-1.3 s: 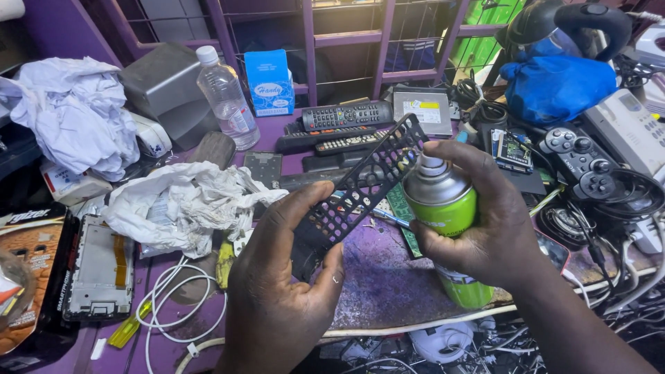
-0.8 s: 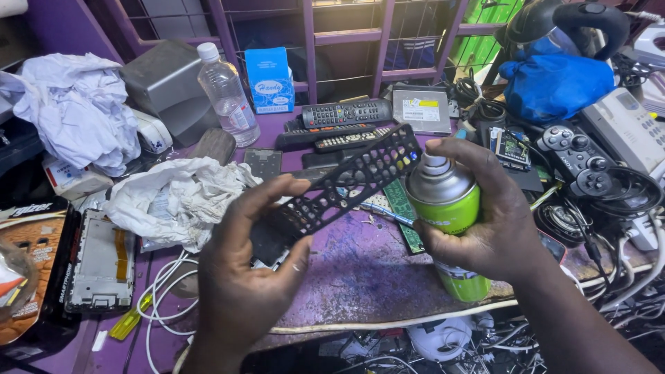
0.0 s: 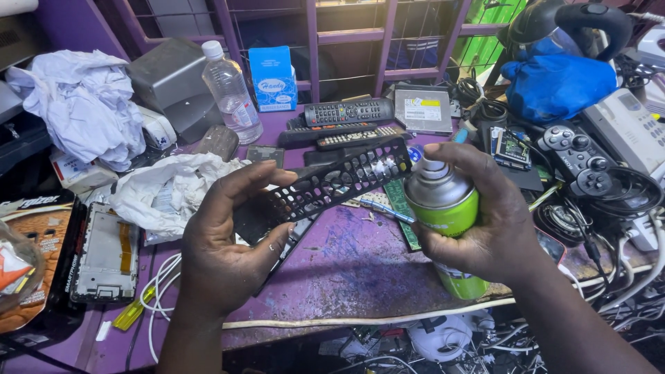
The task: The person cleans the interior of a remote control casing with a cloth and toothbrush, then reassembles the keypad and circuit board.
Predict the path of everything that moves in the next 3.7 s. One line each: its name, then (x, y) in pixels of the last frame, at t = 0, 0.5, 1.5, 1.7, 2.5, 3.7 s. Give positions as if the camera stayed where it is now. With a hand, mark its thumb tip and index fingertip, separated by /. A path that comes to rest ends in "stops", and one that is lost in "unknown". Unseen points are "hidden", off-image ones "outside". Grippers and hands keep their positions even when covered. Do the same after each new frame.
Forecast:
black remote control front casing: (332, 185) (343, 172) (348, 153) (347, 152) (338, 154) (336, 260)
green aerosol spray can: (449, 224) (434, 227) (421, 233) (414, 235) (430, 221) (482, 137)
left hand: (293, 226)/(270, 165) (314, 218)/(288, 156) (324, 205)/(293, 144) (322, 204)/(293, 143) (315, 206)/(284, 145) (319, 304)/(304, 248)
right hand: (423, 227)/(432, 157) (407, 237)/(411, 166) (391, 246)/(387, 178) (383, 251)/(379, 184) (407, 235)/(406, 160) (464, 130)/(531, 8)

